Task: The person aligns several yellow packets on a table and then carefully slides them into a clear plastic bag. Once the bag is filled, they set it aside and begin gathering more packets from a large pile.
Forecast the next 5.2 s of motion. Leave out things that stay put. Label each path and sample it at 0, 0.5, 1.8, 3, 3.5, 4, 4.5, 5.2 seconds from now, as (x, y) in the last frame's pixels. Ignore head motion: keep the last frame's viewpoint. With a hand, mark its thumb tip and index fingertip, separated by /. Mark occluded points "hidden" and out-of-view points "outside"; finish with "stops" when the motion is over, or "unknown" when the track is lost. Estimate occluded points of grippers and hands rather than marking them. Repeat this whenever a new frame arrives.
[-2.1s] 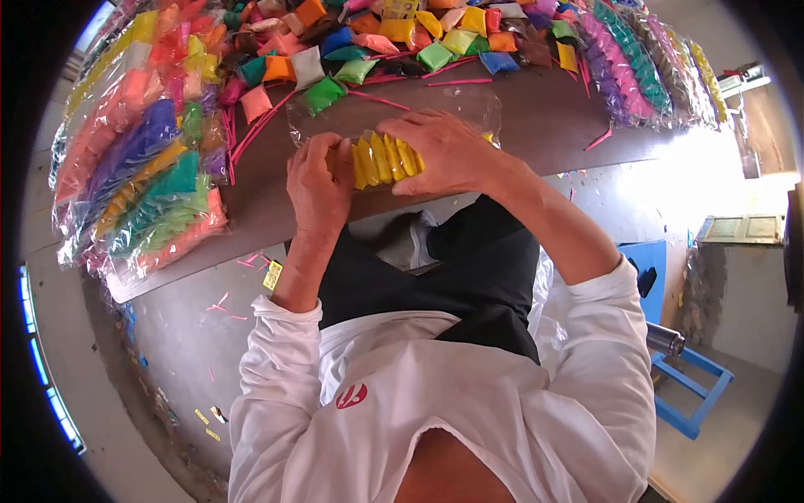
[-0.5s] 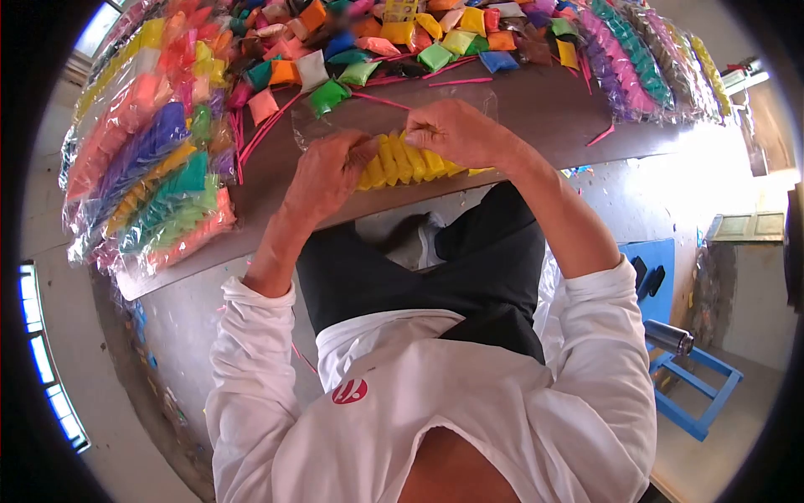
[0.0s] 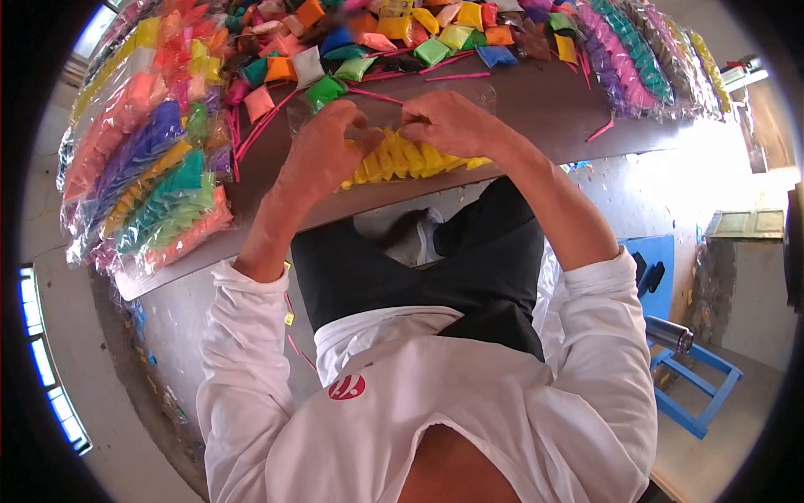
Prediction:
left hand: (374, 138)/(360, 114) (396, 139)/(388, 138) (393, 140)/(385, 141) (396, 140)/(383, 145) (396, 138)/(387, 139) (397, 140)/(382, 145) (396, 142)/(387, 143) (398, 139)/(392, 133)
right hand: (406, 132)/(410, 126) (428, 97)/(428, 95) (458, 123)/(459, 122) (442, 129)/(445, 125) (469, 116)/(468, 112) (472, 125)/(472, 119) (397, 109)/(398, 95) (411, 136)/(405, 122)

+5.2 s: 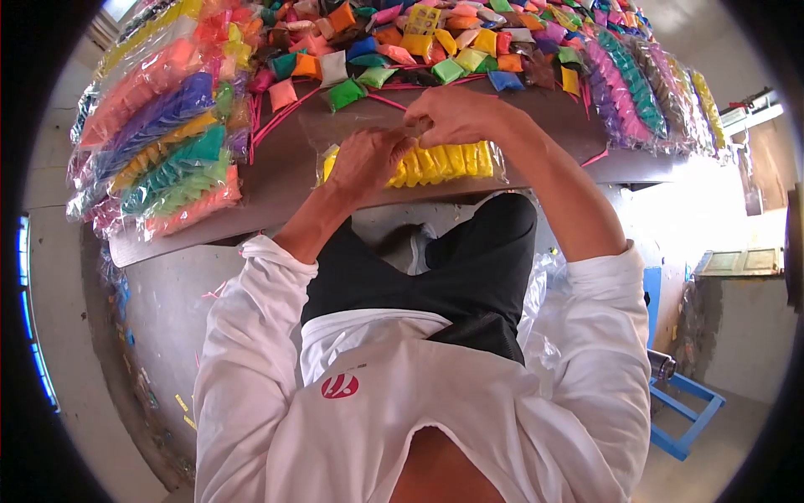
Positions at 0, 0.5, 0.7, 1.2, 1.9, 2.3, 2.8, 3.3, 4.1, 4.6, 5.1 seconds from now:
left hand: (410, 142)/(405, 137) (401, 146)/(395, 144) (359, 119)/(350, 118) (288, 120)/(302, 152) (313, 144)/(305, 172) (315, 157)/(311, 173) (314, 158)/(308, 178) (315, 159)/(308, 181) (319, 162)/(312, 180) stops
right hand: (422, 141)/(418, 129) (428, 148)/(426, 136) (427, 149)/(421, 137) (418, 156)/(415, 154) (421, 160)/(418, 157) (440, 161)/(441, 156) (525, 113)/(526, 139) (500, 139)/(503, 150) (509, 151)/(519, 140) (471, 188)/(483, 154) (418, 199)/(422, 162)

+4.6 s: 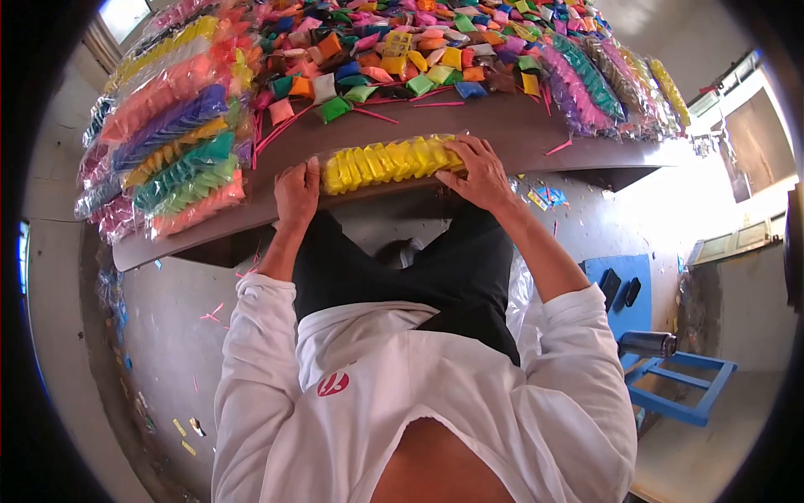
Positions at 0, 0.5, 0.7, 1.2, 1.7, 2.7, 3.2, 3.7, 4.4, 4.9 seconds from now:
clear plastic bag of yellow packets: (396, 161) (394, 163) (394, 161) (399, 160) (399, 161) (404, 155) (385, 131) (414, 134) (420, 139) (417, 123)
left hand: (315, 161)/(308, 180) (315, 162)/(308, 179) (314, 161)/(307, 177) (314, 161)/(308, 179) (316, 162)/(308, 180) (279, 154)/(290, 184) (288, 157)/(295, 186) (298, 162)/(302, 185) (310, 165)/(304, 181) (312, 164)/(305, 185)
right hand: (443, 174)/(451, 145) (398, 186)/(399, 154) (394, 190)/(396, 154) (386, 180)/(393, 151) (452, 151)/(462, 133) (406, 141)/(410, 142) (387, 122)/(388, 91) (393, 154)/(392, 102) (389, 155)/(380, 120) (405, 129)/(398, 105)

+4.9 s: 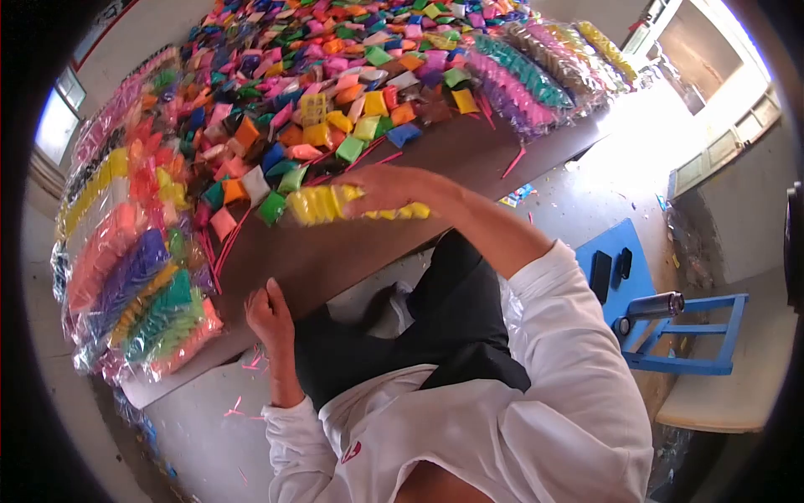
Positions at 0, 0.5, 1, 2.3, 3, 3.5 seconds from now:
clear plastic bag of yellow packets: (359, 201) (446, 108) (548, 27) (523, 46) (529, 56) (529, 56)
left hand: (271, 281)/(273, 302) (274, 280)/(274, 296) (274, 278)/(276, 298) (277, 275)/(280, 296) (308, 271)/(301, 288) (390, 223)/(377, 233)
right hand: (348, 216)/(333, 187) (431, 113)/(425, 87) (537, 28)/(546, 12) (521, 53)/(531, 33) (399, 168)/(411, 169) (409, 160)/(422, 166)

